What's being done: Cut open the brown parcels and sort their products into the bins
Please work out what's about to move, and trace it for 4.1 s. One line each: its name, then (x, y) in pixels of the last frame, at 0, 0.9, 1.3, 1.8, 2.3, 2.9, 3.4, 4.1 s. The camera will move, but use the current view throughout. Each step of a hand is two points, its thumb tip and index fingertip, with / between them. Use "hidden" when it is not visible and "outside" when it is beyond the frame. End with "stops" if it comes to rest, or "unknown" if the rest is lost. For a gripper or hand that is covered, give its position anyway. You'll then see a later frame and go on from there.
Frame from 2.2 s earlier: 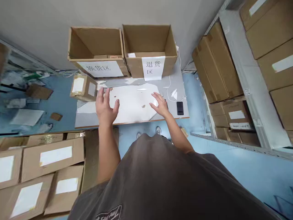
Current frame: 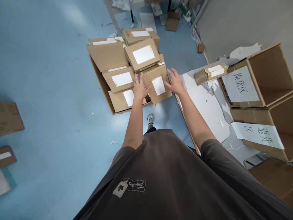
brown taped parcel with white labels: (157, 84) (160, 85) (172, 88) (212, 109) (223, 128) (213, 121) (215, 121) (216, 121)
left hand: (151, 86)/(144, 72) (155, 84)/(149, 71) (170, 85)/(168, 69) (211, 109)/(221, 94) (225, 125)/(236, 116) (219, 117)/(224, 111) (217, 120)/(221, 112) (200, 127)/(207, 118)
right hand: (163, 83)/(165, 70) (157, 82)/(164, 68) (173, 85)/(184, 70) (216, 109)/(235, 102) (228, 127)/(244, 126) (223, 118)/(230, 121) (223, 124)/(228, 125) (205, 131)/(214, 129)

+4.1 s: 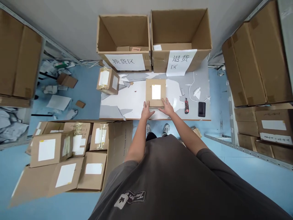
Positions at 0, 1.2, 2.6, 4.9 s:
left hand: (154, 112)/(149, 101) (151, 109)/(149, 101) (147, 93)/(140, 86) unknown
right hand: (159, 109)/(162, 98) (161, 109)/(162, 101) (160, 90)/(166, 84) (158, 103)/(157, 98)

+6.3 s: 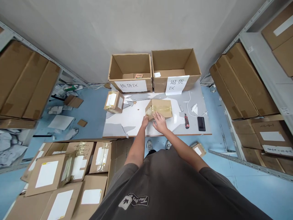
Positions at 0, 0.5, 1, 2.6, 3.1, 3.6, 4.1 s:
brown taped parcel with white labels: (159, 109) (152, 111) (151, 109) (157, 110) stops
right hand: (154, 122)/(153, 115) (162, 117)/(162, 113) (158, 118)/(161, 111) (169, 109)/(171, 105) (159, 124)/(165, 117) (166, 119)/(168, 114) (165, 120)/(168, 114)

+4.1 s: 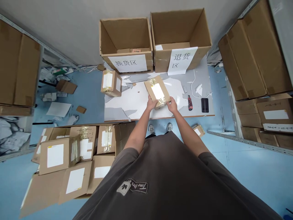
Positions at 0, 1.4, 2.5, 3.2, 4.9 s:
red and black utility knife: (190, 103) (190, 103) (190, 99) (170, 85) (159, 83)
left hand: (158, 100)/(150, 93) (157, 107)/(155, 98) (156, 107)/(155, 99) (158, 108)/(156, 100) (157, 91)/(155, 82)
right hand: (167, 102)/(170, 96) (174, 107)/(175, 97) (188, 105)/(191, 101) (170, 85)/(169, 89) (159, 88)/(159, 81)

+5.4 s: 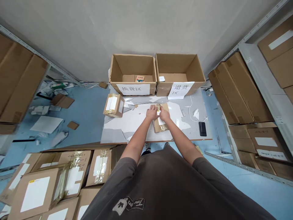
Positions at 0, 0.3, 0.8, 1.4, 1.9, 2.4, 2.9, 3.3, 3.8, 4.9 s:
brown taped parcel with white labels: (161, 117) (161, 118) (161, 118) (161, 118) (162, 118) (162, 117) (162, 118) (163, 118) (163, 120) (154, 124)
red and black utility knife: (161, 109) (161, 109) (162, 110) (163, 117) (163, 121) (163, 127) (166, 132) (166, 133) (168, 138) (176, 132)
left hand: (160, 116)/(158, 107) (159, 115)/(157, 107) (158, 116)/(157, 107) (159, 116)/(157, 107) (159, 116)/(157, 107) (159, 117)/(157, 107) (160, 116)/(157, 106) (160, 117)/(158, 107) (159, 118)/(158, 108) (163, 132)/(159, 122)
right hand: (161, 114)/(161, 107) (157, 114)/(160, 106) (159, 116)/(161, 109) (162, 120)/(162, 114) (162, 125)/(163, 119) (163, 131)/(164, 124) (165, 137)/(165, 129) (166, 139)/(165, 131) (169, 142)/(166, 135) (174, 129)/(173, 126)

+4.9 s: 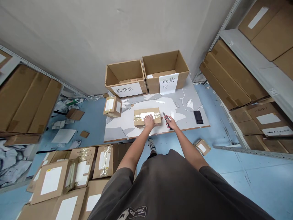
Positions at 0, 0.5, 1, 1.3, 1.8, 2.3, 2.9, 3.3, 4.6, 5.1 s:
red and black utility knife: (167, 120) (167, 119) (166, 120) (166, 120) (167, 119) (168, 121) (166, 116) (165, 117) (164, 116) (164, 114)
left hand: (157, 123)/(152, 114) (156, 124)/(157, 116) (156, 125)/(157, 116) (156, 125)/(157, 116) (156, 124)/(157, 116) (155, 124)/(156, 116) (154, 116)/(155, 113) stops

